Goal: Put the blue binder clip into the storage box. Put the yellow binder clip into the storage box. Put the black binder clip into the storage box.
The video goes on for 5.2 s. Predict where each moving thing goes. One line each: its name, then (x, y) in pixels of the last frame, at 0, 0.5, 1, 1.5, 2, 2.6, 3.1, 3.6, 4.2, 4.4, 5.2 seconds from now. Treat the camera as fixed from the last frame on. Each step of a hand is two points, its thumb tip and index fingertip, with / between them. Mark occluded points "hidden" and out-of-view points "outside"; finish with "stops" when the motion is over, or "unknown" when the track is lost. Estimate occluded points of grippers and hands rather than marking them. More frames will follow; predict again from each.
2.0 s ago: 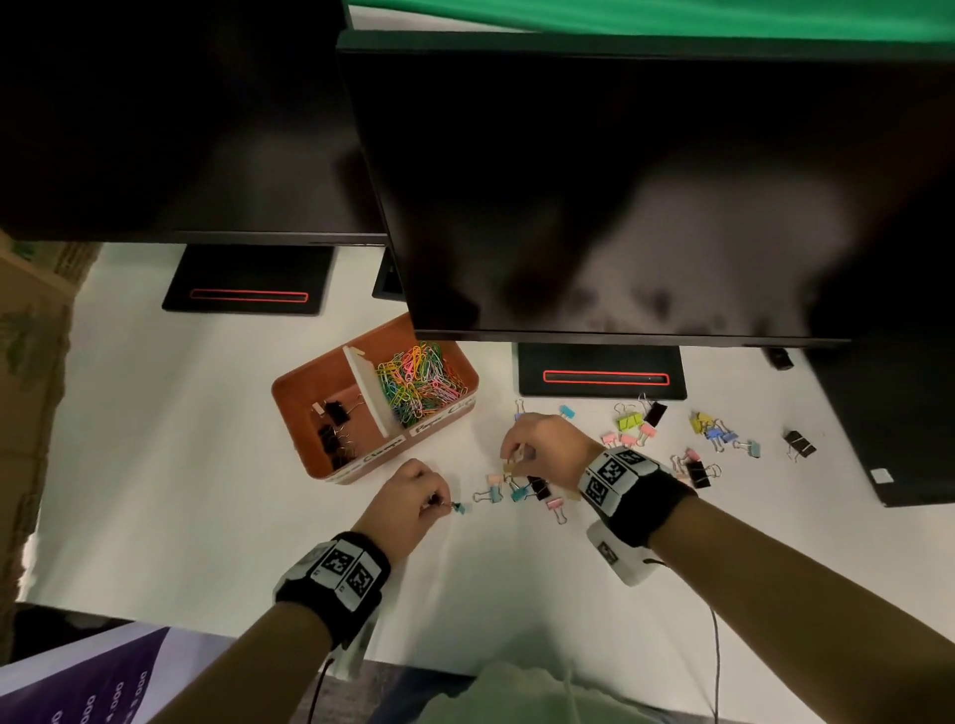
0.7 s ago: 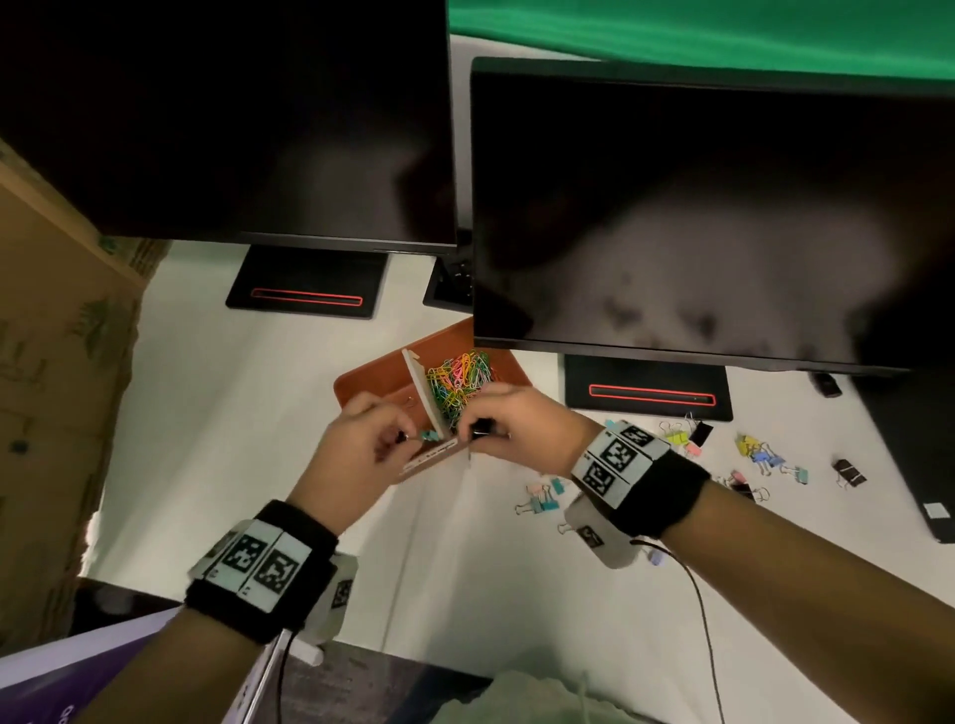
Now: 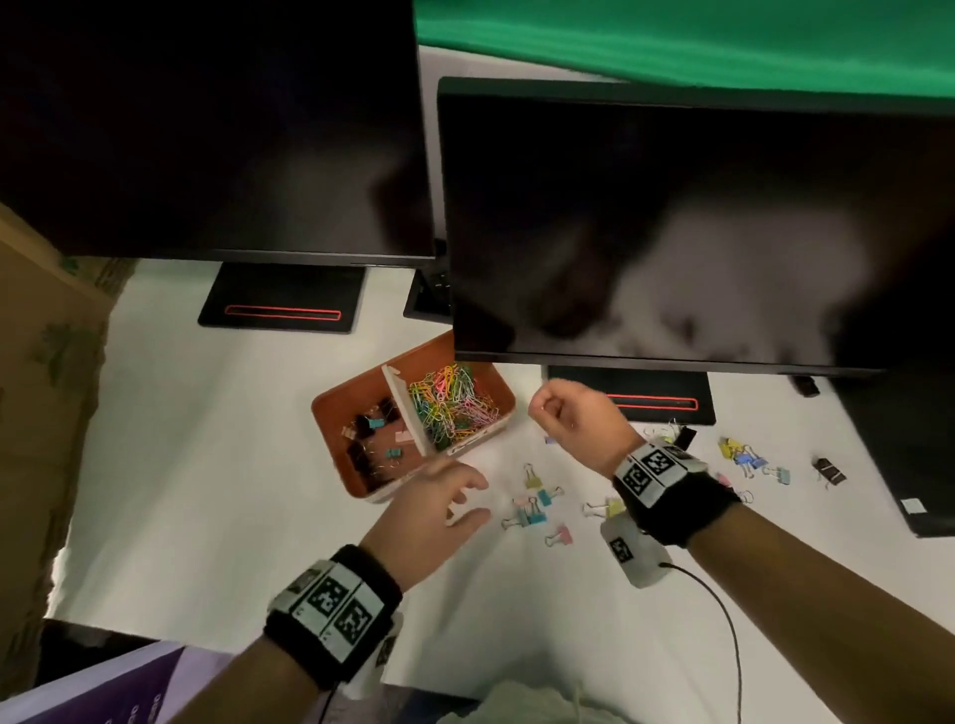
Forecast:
yellow binder clip: (533, 479) (533, 479) (518, 487) (504, 495) (503, 496) (484, 502) (417, 436) hidden hidden hidden hidden
small blue binder clip: (583, 449) (569, 463) (555, 476) (589, 474) (574, 476) hidden hidden hidden hidden hidden hidden
teal binder clip: (545, 497) (545, 497) (545, 497) (545, 497) (545, 497) (540, 490) (499, 492) hidden hidden hidden hidden
teal binder clip: (534, 517) (534, 517) (534, 517) (534, 517) (534, 517) (534, 517) (534, 517) (534, 517) (521, 508) (529, 510) (558, 534)
left hand: (485, 507)/(488, 483) (531, 526)/(551, 500) (500, 517)/(510, 502) (492, 504)/(509, 484) (490, 503)/(505, 490) (474, 511)/(486, 497) (418, 451)/(422, 431) (430, 416)/(443, 402) (519, 513)/(526, 512) (522, 518)/(535, 514) (551, 534)/(560, 530)
right hand: (530, 410)/(528, 409) (564, 464)/(544, 438) (555, 470)/(542, 462) (591, 480)/(567, 451) (579, 481)/(566, 467) (533, 504)/(520, 483) (495, 502)/(494, 490) (498, 442)/(492, 422) (603, 509)/(594, 489) (607, 509)/(600, 505) (641, 571)/(629, 560)

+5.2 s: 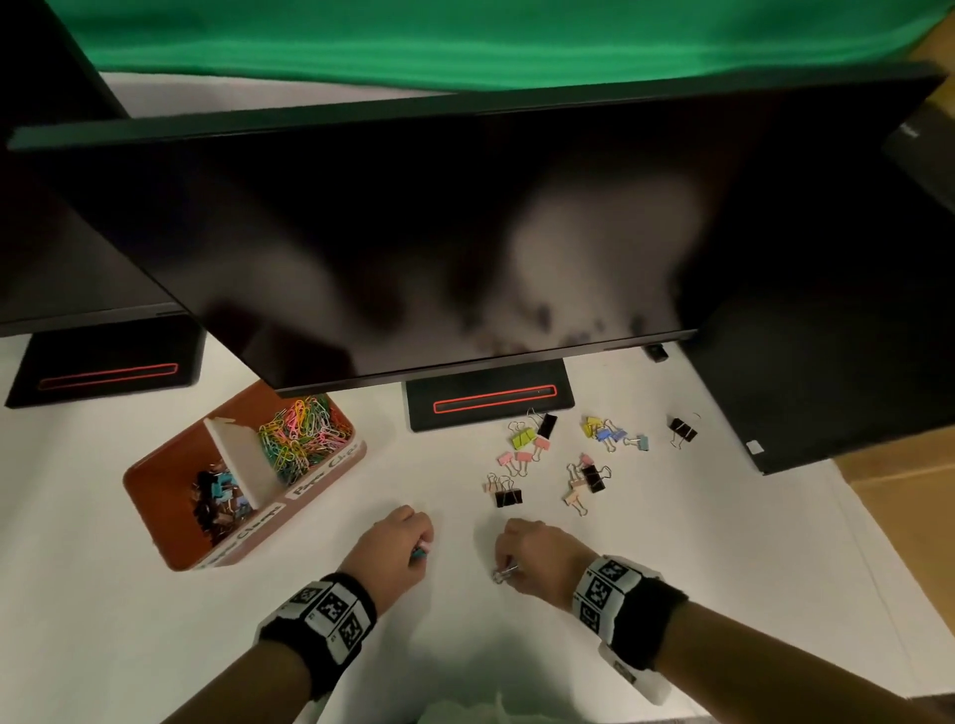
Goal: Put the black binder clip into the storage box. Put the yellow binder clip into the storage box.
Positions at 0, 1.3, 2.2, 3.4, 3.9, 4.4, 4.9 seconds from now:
black binder clip: (507, 497) (456, 512) hidden hidden hidden hidden hidden
yellow-green binder clip: (522, 439) (522, 439) hidden (513, 457) (495, 474) (491, 480) (434, 473)
black binder clip: (546, 425) (546, 425) hidden (542, 458) (539, 459) (529, 461) (490, 468)
yellow binder clip: (592, 427) (592, 427) (592, 427) (561, 461) (560, 452) (536, 452) (511, 451)
left hand: (419, 554)/(427, 547) (404, 497)/(407, 498) (431, 479)/(441, 438) (519, 464)/(526, 451) (510, 477)/(511, 453) (498, 482)/(502, 469) (448, 482)/(459, 470)
right hand: (509, 571)/(501, 561) (461, 513)/(466, 503) (485, 469)/(489, 439) (557, 475)/(547, 456) (554, 463)/(540, 445) (539, 463)/(527, 445) (504, 464)/(501, 457)

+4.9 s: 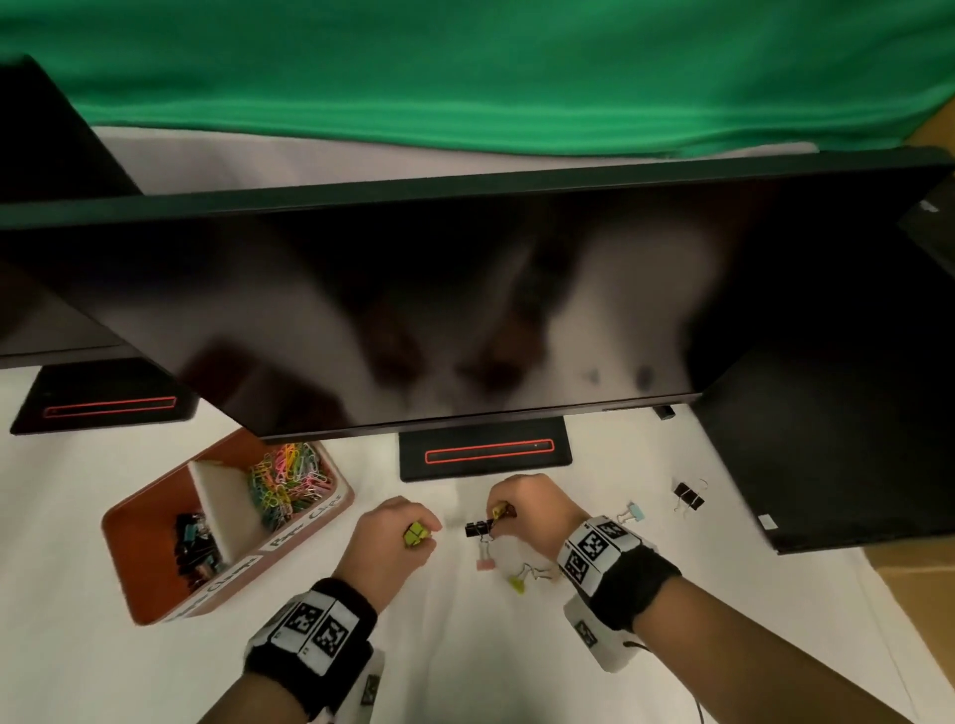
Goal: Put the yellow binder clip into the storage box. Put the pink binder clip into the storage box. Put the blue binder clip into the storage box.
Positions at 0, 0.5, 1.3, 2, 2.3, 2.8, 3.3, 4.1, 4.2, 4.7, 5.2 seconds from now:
yellow binder clip: (501, 511) (152, 536) hidden hidden hidden hidden hidden hidden hidden hidden hidden
black binder clip: (587, 557) (587, 557) (587, 560) (580, 566) (579, 564) (580, 535) (571, 537) (514, 573) (466, 565) hidden hidden
small yellow binder clip: (516, 584) (516, 584) (516, 584) (516, 584) (519, 578) (507, 545) (496, 514) (378, 567) (313, 565) hidden hidden
pink binder clip: (504, 514) (504, 514) (504, 514) (504, 514) (504, 514) (504, 514) (499, 514) (407, 563) hidden hidden hidden
left hand: (431, 542)/(442, 531) (135, 484)/(161, 502) (503, 563)/(498, 530) (492, 570)/(504, 562) (525, 586)/(524, 564) (499, 575)/(501, 575) (504, 520)/(499, 513) (417, 564)/(417, 561) (362, 560)/(363, 556) (95, 487)/(169, 496) (503, 496)/(507, 464)
right hand: (492, 526)/(490, 517) (156, 557)/(169, 528) (581, 584)/(571, 541) (574, 588)/(556, 546) (568, 570)/(563, 562) (568, 543)/(558, 535) (562, 540)/(556, 535) (503, 581)/(501, 571) (457, 574)/(453, 566) (120, 529)/(139, 511) (568, 488)/(562, 463)

